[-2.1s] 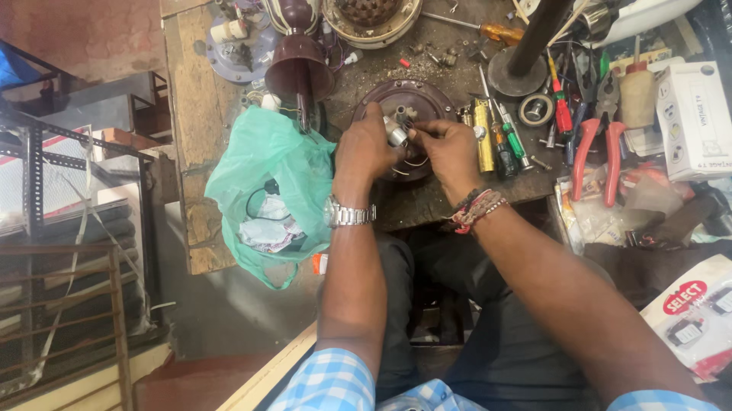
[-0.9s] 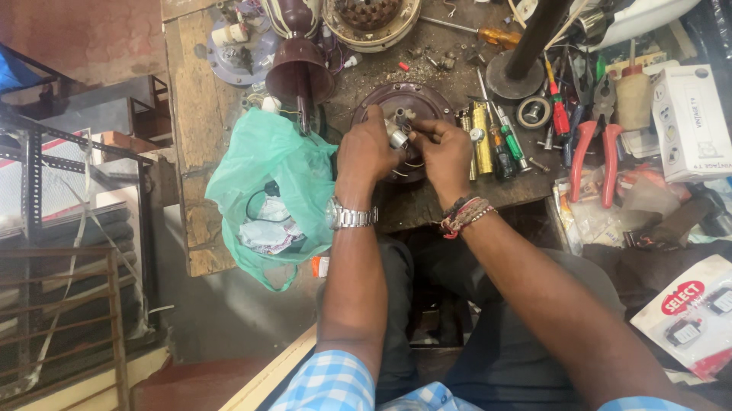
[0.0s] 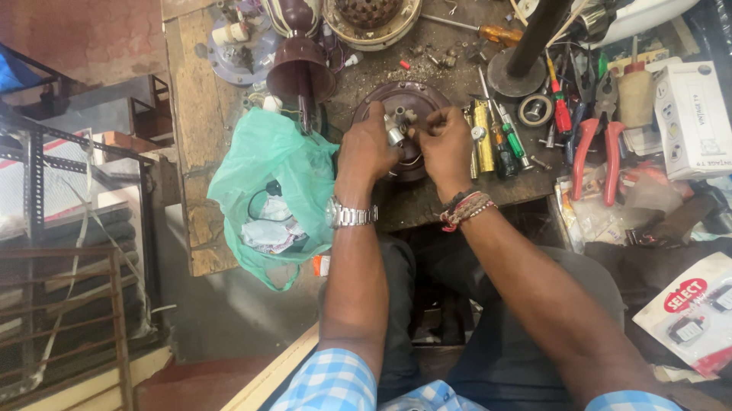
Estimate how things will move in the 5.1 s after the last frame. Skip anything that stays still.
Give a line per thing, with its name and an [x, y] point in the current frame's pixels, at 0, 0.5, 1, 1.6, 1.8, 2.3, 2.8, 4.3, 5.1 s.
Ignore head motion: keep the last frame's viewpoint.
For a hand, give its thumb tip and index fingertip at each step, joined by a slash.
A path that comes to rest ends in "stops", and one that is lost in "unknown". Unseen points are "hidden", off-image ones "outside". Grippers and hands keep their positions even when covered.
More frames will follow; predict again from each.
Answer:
left hand: [396, 150]/[379, 115] [400, 144]/[394, 107] [399, 139]/[396, 107] [399, 139]/[395, 108] [399, 136]/[393, 109] [394, 146]/[386, 103] [388, 146]/[387, 106] stops
right hand: [412, 131]/[430, 122] [419, 134]/[426, 115] [415, 142]/[414, 129] [404, 141]/[398, 135] [411, 147]/[410, 136] [416, 143]/[418, 104] [407, 139]/[400, 112] [409, 141]/[402, 109] [408, 134]/[400, 112]

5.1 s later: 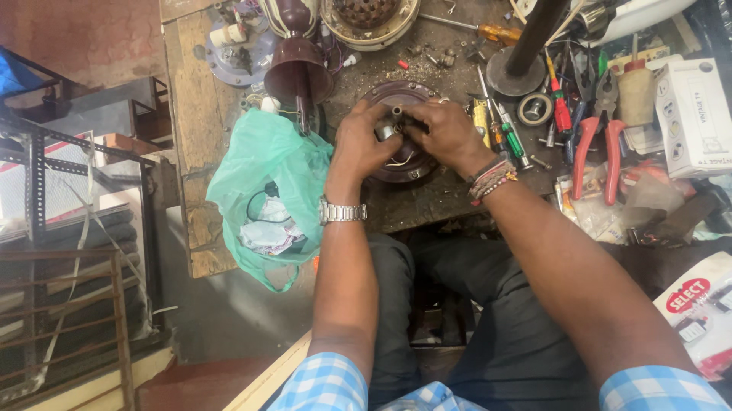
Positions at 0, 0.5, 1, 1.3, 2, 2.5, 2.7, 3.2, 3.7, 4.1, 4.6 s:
left hand: [396, 138]/[391, 106] [398, 134]/[390, 110] [402, 135]/[390, 111] [395, 145]/[390, 108] [395, 141]/[386, 109] [394, 141]/[387, 111] [395, 140]/[387, 110] [396, 135]/[388, 113] [398, 133]/[390, 108] [393, 140]/[390, 107] [391, 129]/[389, 90]
right hand: [409, 131]/[400, 108] [407, 128]/[401, 103] [414, 134]/[403, 107] [408, 135]/[402, 106] [408, 136]/[400, 109] [405, 129]/[400, 108] [410, 131]/[402, 110] [404, 128]/[399, 108] [414, 132]/[401, 107] [404, 128]/[400, 107] [408, 129]/[416, 114]

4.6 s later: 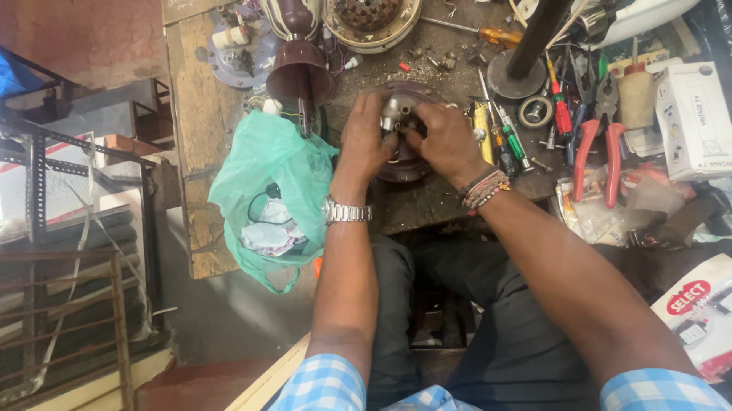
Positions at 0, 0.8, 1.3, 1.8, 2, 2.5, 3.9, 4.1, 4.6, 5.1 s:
maroon ceiling fan motor: [405, 128] [409, 126] [413, 126] [413, 126] [413, 126] [415, 127] [426, 89] [435, 95] [429, 83] [430, 101]
left hand: [390, 133]/[388, 94] [387, 123]/[371, 83] [389, 124]/[392, 108] [396, 124]/[393, 114] [398, 124]/[395, 113] [401, 121]/[400, 110] [414, 89]/[399, 67] [422, 94]/[413, 69] [375, 116]/[398, 130] [415, 125]/[443, 123]
right hand: [406, 133]/[414, 118] [405, 135]/[414, 94] [405, 131]/[414, 101] [409, 134]/[412, 100] [415, 134]/[413, 104] [421, 132]/[417, 100] [488, 93]/[503, 74] [461, 115]/[473, 65] [467, 100]/[487, 64] [486, 96]/[478, 68]

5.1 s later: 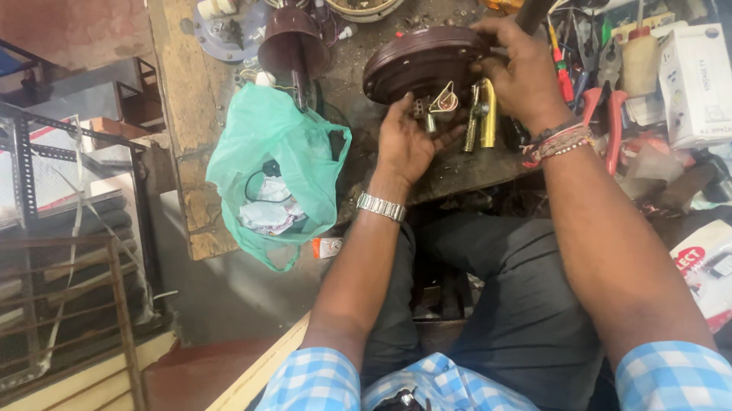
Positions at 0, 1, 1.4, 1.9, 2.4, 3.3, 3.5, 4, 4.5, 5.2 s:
maroon ceiling fan motor: [426, 69] [413, 69] [412, 65] [414, 64] [420, 66] [412, 67] stops
left hand: [410, 95]/[440, 93] [402, 99]/[420, 92] [400, 94]/[426, 88] [401, 94]/[426, 89] [407, 97]/[428, 97] [397, 94]/[421, 90] [398, 92]/[423, 89] [399, 91]/[423, 89] [402, 94]/[421, 95] [399, 95]/[418, 93]
right hand: [485, 61]/[477, 30] [459, 116]/[455, 107] [445, 131]/[450, 117] [426, 110]/[432, 98] [431, 102]/[435, 108] [427, 117]/[423, 93] [429, 113]/[428, 94] [428, 102]/[423, 94] [427, 108]/[429, 90] [429, 114]/[422, 101]

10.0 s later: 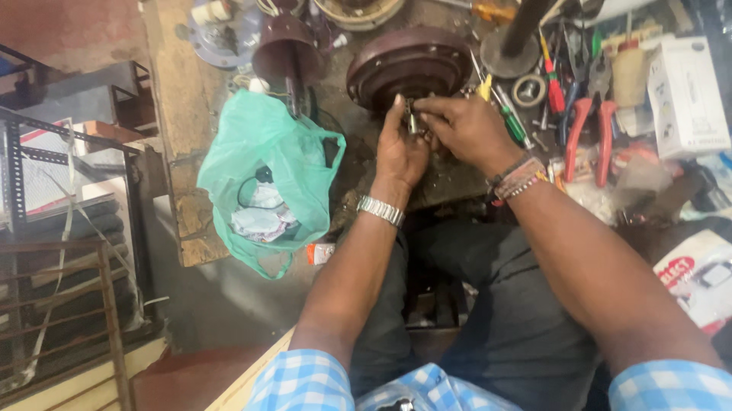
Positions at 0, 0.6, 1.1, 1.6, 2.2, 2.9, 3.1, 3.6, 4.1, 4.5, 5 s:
maroon ceiling fan motor: [408, 70] [413, 71] [409, 72] [409, 77] [411, 76] [417, 77] [413, 76] [400, 83] [393, 92] [403, 86] [390, 96]
left hand: [397, 101]/[420, 100] [402, 101]/[418, 100] [399, 101]/[418, 97] [394, 104]/[414, 101] [390, 106]/[410, 105] [383, 111]/[386, 95] [386, 108]/[389, 98] [379, 106]/[373, 93] [379, 117]/[385, 97] [381, 114]/[382, 100] [374, 116]/[386, 111]
right hand: [424, 120]/[418, 106] [428, 115]/[429, 107] [423, 115]/[418, 104] [421, 126]/[420, 107] [432, 100]/[444, 43] [416, 119]/[456, 51] [415, 123]/[447, 51] [405, 125]/[430, 57] [407, 136]/[421, 64] [413, 126]/[436, 56] [403, 135]/[417, 68]

